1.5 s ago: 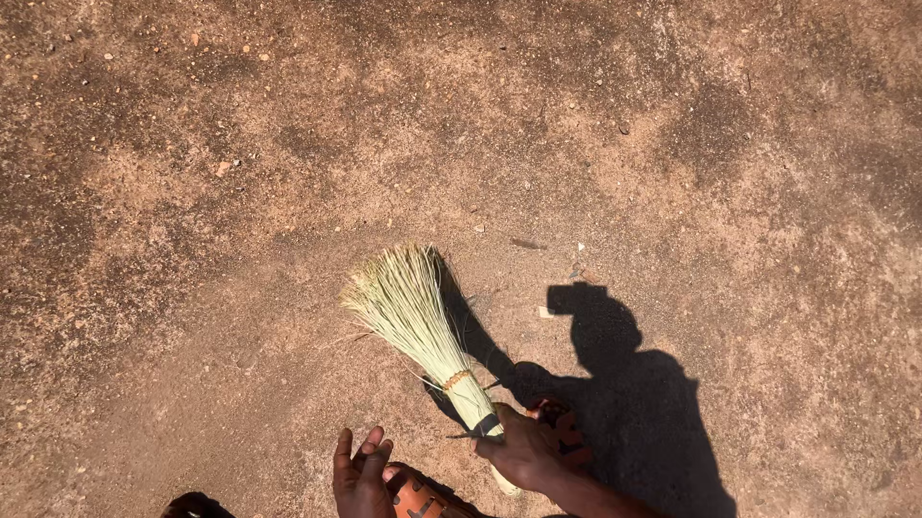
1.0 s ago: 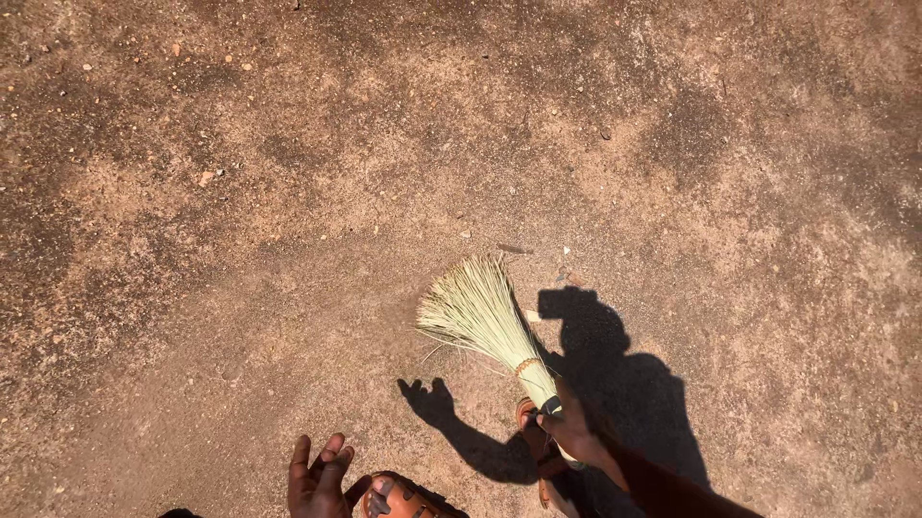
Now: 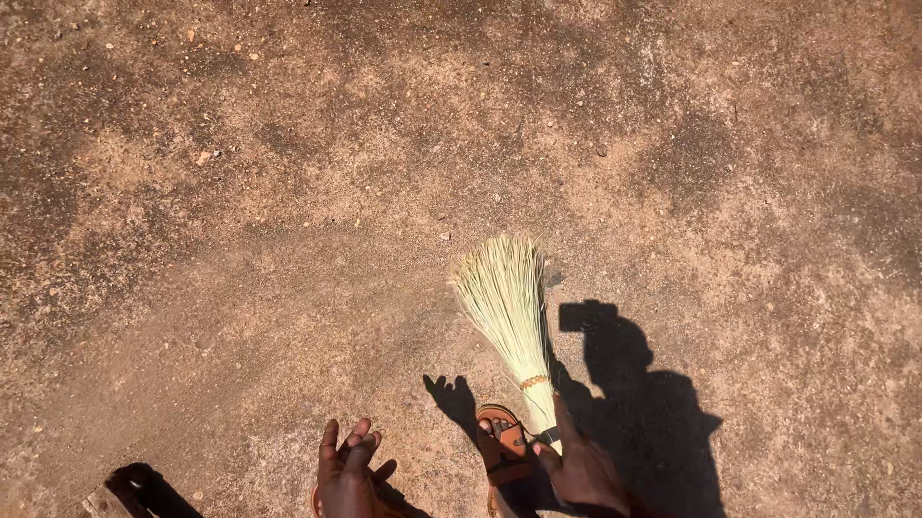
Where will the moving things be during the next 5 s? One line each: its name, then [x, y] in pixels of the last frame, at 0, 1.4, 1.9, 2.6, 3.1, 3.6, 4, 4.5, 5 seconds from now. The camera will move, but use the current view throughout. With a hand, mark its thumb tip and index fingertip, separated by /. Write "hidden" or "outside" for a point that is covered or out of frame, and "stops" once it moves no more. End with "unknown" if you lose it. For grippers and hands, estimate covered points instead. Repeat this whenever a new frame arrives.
straw hand broom: [521, 342] [386, 311] [463, 322] [563, 309] [447, 313] [499, 311] [277, 332] [471, 288] [211, 339]
left hand: [369, 438]/[330, 430] [358, 460]/[324, 451] [374, 451]/[340, 444] [382, 437]/[349, 427] [374, 429]/[343, 420] [357, 421]/[329, 410] [305, 415]/[275, 409] [199, 369]/[219, 369] [242, 393]/[215, 381]
right hand: [541, 446]/[562, 392] [426, 369]/[433, 325] [490, 405]/[508, 364] [559, 377]/[578, 351] [491, 377]/[498, 340] [502, 398]/[525, 357] [344, 388]/[343, 338] [444, 368]/[471, 336] [294, 388]/[294, 334]

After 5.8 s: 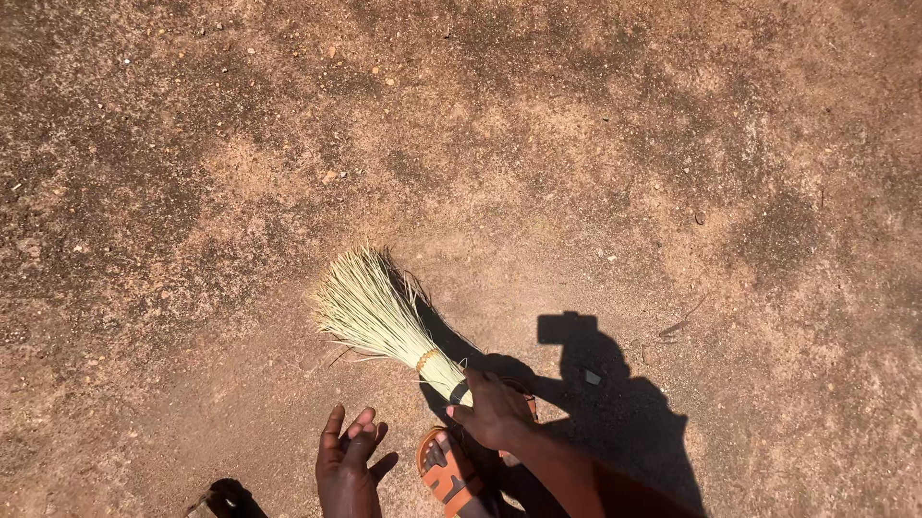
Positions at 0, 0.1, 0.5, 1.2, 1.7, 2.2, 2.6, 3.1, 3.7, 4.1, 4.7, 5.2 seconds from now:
straw hand broom: [401, 337] [427, 334] [595, 348] [497, 335] [282, 374] outside [262, 394] outside [212, 376] [124, 477] [242, 365] [231, 415]
left hand: [365, 427]/[337, 418] [364, 427]/[334, 416] [363, 427]/[332, 414] [353, 423]/[323, 413] [370, 400]/[342, 398] outside [325, 430]/[264, 441] [103, 508]/outside [305, 432]/[255, 443] [216, 458]/[227, 463] [320, 437]/[263, 427] [324, 418]/[294, 432]
right hand: [451, 414]/[471, 375] [473, 411]/[494, 382] [574, 411]/[582, 417] [547, 412]/[560, 384] [400, 437]/[408, 398] [417, 351]/[416, 344] [377, 362]/[379, 355] [390, 374]/[388, 374] [432, 372]/[430, 375] [419, 366]/[410, 361] [429, 373]/[423, 362] [427, 369]/[422, 366]

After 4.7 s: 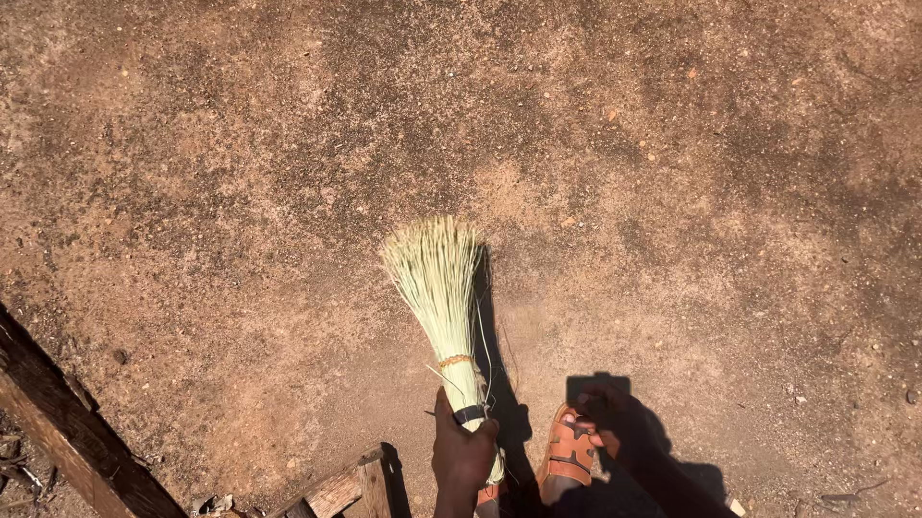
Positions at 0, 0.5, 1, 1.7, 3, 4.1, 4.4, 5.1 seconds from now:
straw hand broom: [448, 331] [417, 365] [450, 326] [502, 324] [287, 328] [185, 366] [298, 309] [150, 348]
left hand: [492, 425]/[444, 390] [488, 406]/[454, 403] [508, 411]/[448, 378] [541, 403]/[495, 363] [351, 407]/[301, 376] [269, 369]/[217, 384] [371, 353]/[326, 343] [225, 336]/[203, 344]
right hand: [592, 412]/[585, 396] [590, 406]/[584, 400] [619, 398]/[614, 392] [622, 402]/[616, 394] [435, 255]/[440, 269] [481, 199]/[450, 229] [478, 191]/[446, 221] [511, 200]/[473, 229]

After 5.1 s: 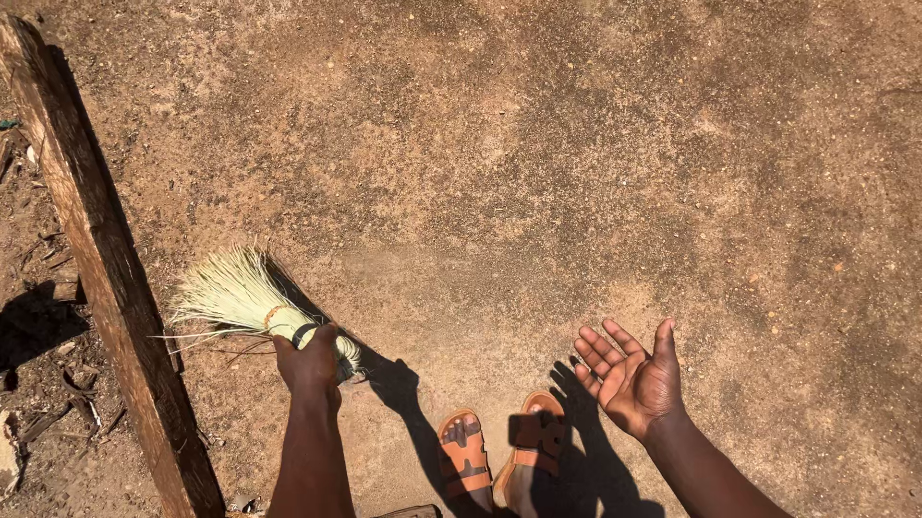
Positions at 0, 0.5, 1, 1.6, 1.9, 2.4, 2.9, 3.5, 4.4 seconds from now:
straw hand broom: [262, 309] [536, 339] [324, 329] [499, 318] [317, 295] [555, 328] [345, 318] [561, 348] [670, 468]
left hand: [335, 327]/[301, 323] [514, 379]/[528, 384] [384, 374]/[333, 365] [523, 425]/[482, 373] [385, 325]/[332, 317] [565, 408]/[538, 360] [402, 370]/[353, 356] [571, 464]/[531, 414] [410, 406]/[400, 392]
right hand: [675, 321]/[604, 324] [681, 334]/[613, 337] [673, 344]/[606, 347] [684, 354]/[615, 357] [677, 359]/[608, 359] [699, 368]/[628, 367] [665, 381]/[603, 382] [545, 427]/[542, 433] outside

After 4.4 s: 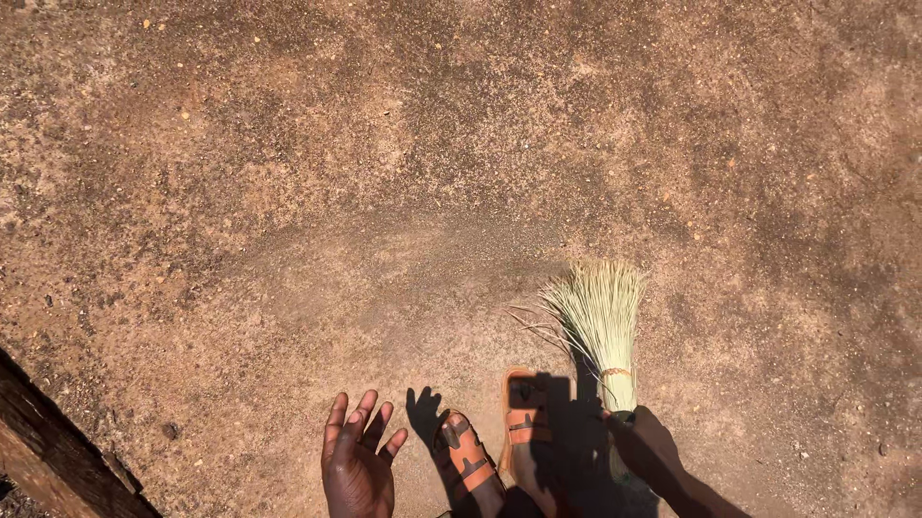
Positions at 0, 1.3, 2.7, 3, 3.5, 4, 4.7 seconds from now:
straw hand broom: [611, 357] [439, 321] [520, 346] [622, 372] [340, 342] [376, 282] [269, 321]
left hand: [355, 413]/[341, 401] [372, 383]/[353, 371] [362, 374]/[342, 362] [380, 385]/[363, 371] [362, 375]/[348, 362] [197, 412]/[191, 408] [242, 366]/[236, 356]
right hand: [608, 416]/[625, 431] [475, 413]/[502, 371] [550, 430]/[565, 418] [610, 427]/[622, 444] [424, 418]/[436, 378] [438, 331]/[457, 307] [344, 368]/[354, 334]

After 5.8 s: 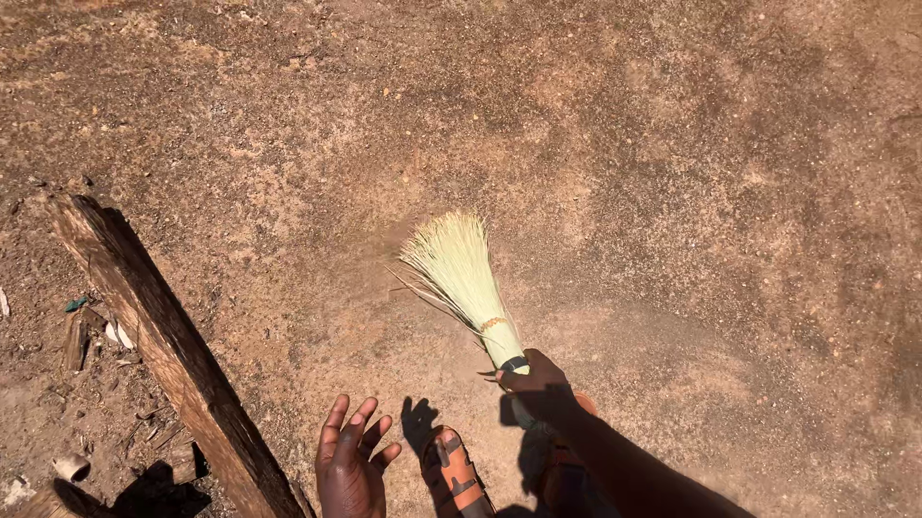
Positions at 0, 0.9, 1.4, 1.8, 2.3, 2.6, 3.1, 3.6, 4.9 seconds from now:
straw hand broom: [477, 301] [598, 365] [428, 324] [505, 290] [590, 328] [512, 339] [685, 425] [500, 365] [566, 327]
left hand: [356, 416]/[341, 403] [388, 403]/[374, 388] [380, 389]/[368, 371] [369, 392]/[356, 377] [372, 391]/[357, 375] [386, 379]/[371, 363] [397, 372]/[383, 354] [428, 357]/[411, 340] [405, 352]/[389, 338]
right hand: [499, 375]/[513, 365] [621, 451]/[637, 446] [459, 421]/[485, 384] [514, 359]/[539, 344] [567, 424]/[593, 408] [528, 433]/[554, 411] [635, 479]/[651, 505] [515, 460]/[545, 433] [563, 406]/[578, 414]

